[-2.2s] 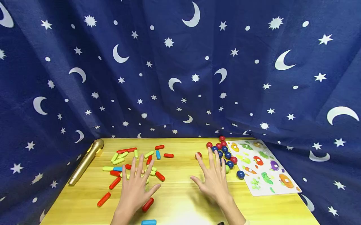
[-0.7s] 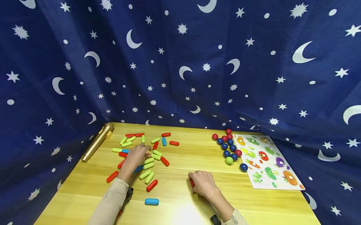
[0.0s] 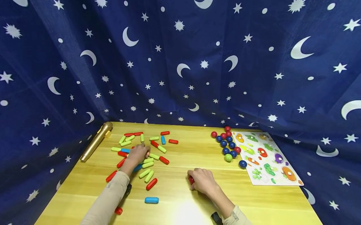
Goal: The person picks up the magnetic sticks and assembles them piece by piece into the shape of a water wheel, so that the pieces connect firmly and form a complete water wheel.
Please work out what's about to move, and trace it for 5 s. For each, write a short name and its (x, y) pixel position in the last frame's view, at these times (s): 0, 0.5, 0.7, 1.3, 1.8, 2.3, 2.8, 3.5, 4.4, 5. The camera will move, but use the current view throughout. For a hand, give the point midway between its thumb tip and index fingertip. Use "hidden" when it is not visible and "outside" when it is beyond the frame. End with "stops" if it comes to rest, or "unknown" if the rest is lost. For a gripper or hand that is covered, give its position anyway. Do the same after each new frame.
red magnetic ball: (192, 180) (188, 180) (184, 183) (182, 185) (185, 183) stops
pink magnetic stick: hidden (169, 172) (174, 180) (172, 185) (180, 192) (188, 196) (188, 194) (193, 195) (196, 194) (198, 193)
blue magnetic stick: (152, 200) (152, 200) (152, 200) (152, 200) (152, 203) (162, 188) (179, 181) (179, 186) (183, 192) (180, 194)
red magnetic stick: (118, 211) (118, 211) (118, 211) (118, 211) (118, 211) (118, 211) (118, 211) (118, 211) (155, 193) (177, 183)
left hand: (149, 155) (171, 173) (178, 182) (172, 190) (156, 207) (165, 193) (182, 185) (136, 201) unknown
right hand: (194, 187) (188, 186) (186, 187) (184, 190) (187, 186) stops

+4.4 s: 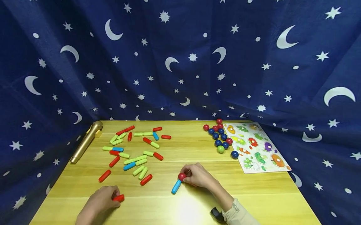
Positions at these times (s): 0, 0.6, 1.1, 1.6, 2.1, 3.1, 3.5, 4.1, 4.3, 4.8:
pink magnetic stick: (190, 187) (192, 186) hidden hidden hidden hidden hidden hidden hidden (184, 166)
blue magnetic stick: (177, 187) (174, 189) (175, 190) (180, 190) (184, 189) (189, 189) hidden hidden hidden (186, 176)
red magnetic stick: (147, 190) (170, 179) (173, 180) (172, 182) (174, 188) (178, 191) (184, 189) stops
red magnetic stick: (146, 179) (146, 179) (146, 179) (151, 178) (156, 176) (170, 181) (174, 185) (182, 188) (181, 189) (175, 187)
red magnetic stick: (158, 156) (158, 156) (158, 156) (158, 156) (158, 156) (158, 156) (160, 157) (168, 173) (172, 174) (171, 179)

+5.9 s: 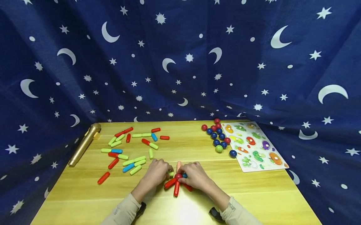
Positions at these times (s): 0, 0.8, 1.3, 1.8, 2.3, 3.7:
red magnetic stick: (188, 187) (185, 186) (183, 185) (175, 187) (173, 188) (173, 189)
lime green magnetic stick: (171, 174) hidden hidden hidden (165, 165) hidden
green magnetic ball: (219, 148) (219, 148) (217, 148) (216, 149) (192, 160) (186, 163)
dark blue magnetic ball: (233, 153) (233, 153) (233, 153) (233, 153) (233, 153) (222, 158)
left hand: (173, 176) (181, 176) (182, 181) (178, 180) (178, 180) (182, 182)
right hand: (181, 180) (181, 178) (211, 153) (218, 150) (196, 163) (225, 160)

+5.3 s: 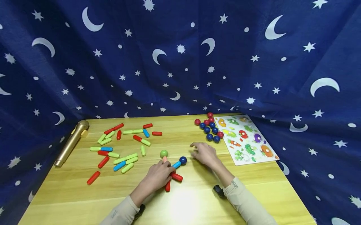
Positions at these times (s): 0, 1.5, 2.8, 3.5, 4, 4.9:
blue magnetic stick: (177, 165) (171, 160) (163, 161) (158, 164) (156, 166) hidden
red magnetic stick: (177, 178) (178, 170) (175, 162) (170, 162) (167, 163) (161, 160)
red magnetic stick: (168, 186) (174, 182) (178, 175) (177, 172) (177, 173) (173, 162)
red magnetic stick: hidden (165, 186) (174, 184) (176, 181) (175, 183) (177, 171)
lime green magnetic stick: hidden hidden hidden (167, 188) (167, 192) (173, 182)
green magnetic ball: (164, 154) (155, 157) (146, 170) (144, 179) (147, 184) (152, 194)
dark blue magnetic ball: (183, 161) (174, 153) (161, 154) (154, 160) (151, 163) (144, 171)
dark blue magnetic ball: (217, 139) (187, 168) (179, 157) (172, 155) (168, 158) (158, 156)
dark blue magnetic ball: (209, 137) (209, 137) (190, 176) (186, 169) (184, 171) (177, 158)
red magnetic ball: (221, 134) (221, 134) (221, 134) (221, 134) (215, 142) (203, 158)
left hand: (177, 177) (177, 175) (180, 176) (177, 176) (178, 185) (179, 173)

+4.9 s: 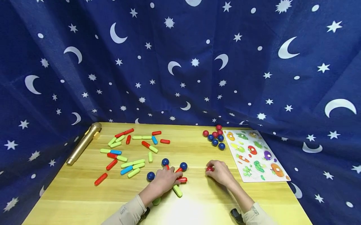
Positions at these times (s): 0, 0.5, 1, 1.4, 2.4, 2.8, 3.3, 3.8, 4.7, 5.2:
red magnetic ball: hidden hidden hidden hidden hidden (174, 177) (173, 179) (179, 179) (181, 181) (181, 181)
red magnetic stick: (168, 167) (165, 167) (157, 171) (156, 170) (160, 170) (165, 168) (168, 171) (176, 169) stops
red magnetic stick: (179, 171) (177, 169) (170, 169) (170, 168) (170, 166) (175, 166) (176, 168) hidden hidden (186, 170)
red magnetic stick: (182, 180) (181, 179) (177, 174) (175, 170) (178, 171) hidden hidden hidden hidden hidden
lime green magnetic stick: (178, 191) (178, 190) (178, 186) (177, 182) (181, 182) (183, 184) (185, 187) (188, 190) (190, 191) (191, 192)
green magnetic ball: (156, 201) (158, 201) (162, 205) (163, 203) (167, 203) (170, 201) (166, 202) (167, 198) (170, 201) (172, 202)
dark blue magnetic ball: (151, 176) (149, 178) (145, 187) (145, 189) hidden hidden hidden (160, 176) (162, 178) (161, 182)
dark blue magnetic ball: (165, 162) (163, 162) (153, 167) (151, 166) (155, 166) (160, 164) (162, 164) (173, 161) (174, 163) (173, 164)
dark blue magnetic ball: (183, 166) (181, 164) (171, 163) (169, 160) (170, 160) (175, 158) (178, 161) (188, 162) stops
red magnetic ball: (210, 169) (189, 177) (183, 171) (181, 167) (184, 166) (190, 165) hidden hidden hidden hidden
dark blue magnetic ball: (222, 146) (222, 146) (213, 157) (205, 167) (188, 184) (190, 187) (193, 192) (195, 197) (198, 199) (199, 199)
blue magnetic stick: (126, 170) (126, 170) (126, 170) (126, 170) (126, 170) (126, 170) (126, 170) hidden hidden (161, 171)
left hand: (185, 182) (184, 182) (175, 187) (174, 183) (182, 183) (176, 181) (169, 182) (143, 169) (140, 158) (167, 167)
right hand: (211, 172) (193, 180) unknown

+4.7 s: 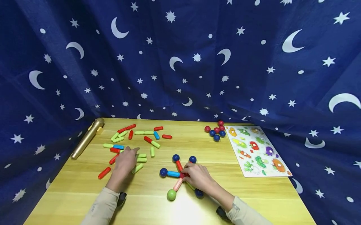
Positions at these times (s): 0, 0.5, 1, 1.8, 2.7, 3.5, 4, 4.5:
pink magnetic stick: (178, 185) (179, 186) (179, 186) (174, 179) (174, 180) (172, 176) (176, 172) (178, 170)
blue magnetic stick: (174, 174) (173, 177) (174, 176) (178, 168) (178, 169) (178, 168) (184, 168) (190, 166)
red magnetic stick: (179, 166) (178, 167) (179, 167) (188, 164) (188, 164) hidden hidden hidden
red magnetic stick: hidden hidden hidden hidden hidden (191, 188) (186, 190) (181, 190)
lime green magnetic stick: (191, 186) (193, 187) (190, 187) (185, 188) (185, 188) (181, 189) (176, 186) (174, 183)
green magnetic ball: (171, 195) (173, 197) (174, 197) (164, 181) (163, 182) (162, 176) (168, 165) (173, 162)
dark blue magnetic ball: (164, 173) (163, 177) (163, 176) (172, 161) (171, 161) (175, 160) (186, 159) (192, 162)
dark blue magnetic ball: (176, 158) (174, 160) (174, 160) (190, 159) (190, 159) (193, 161) hidden hidden
dark blue magnetic ball: (192, 160) (191, 160) (191, 160) hidden hidden hidden (201, 194) (196, 199)
red magnetic ball: hidden hidden hidden hidden hidden (199, 195) (188, 202) (179, 202)
dark blue magnetic ball: (199, 193) (201, 193) (200, 193) (186, 200) (185, 201) (179, 200) (167, 194) (164, 187)
blue magnetic stick: hidden (163, 167) (169, 168) (181, 160) (181, 161) (184, 161) (192, 164) hidden
lime green magnetic stick: (138, 167) (138, 167) (138, 167) (139, 166) (164, 171) (168, 167) (177, 162) (183, 161)
lime green magnetic stick: (141, 160) (141, 160) (141, 160) (141, 160) (141, 160) (145, 155) (141, 157) (163, 175)
left hand: (143, 153) (169, 163) (177, 161) (142, 169) (170, 167) (152, 158) (144, 158) (166, 174)

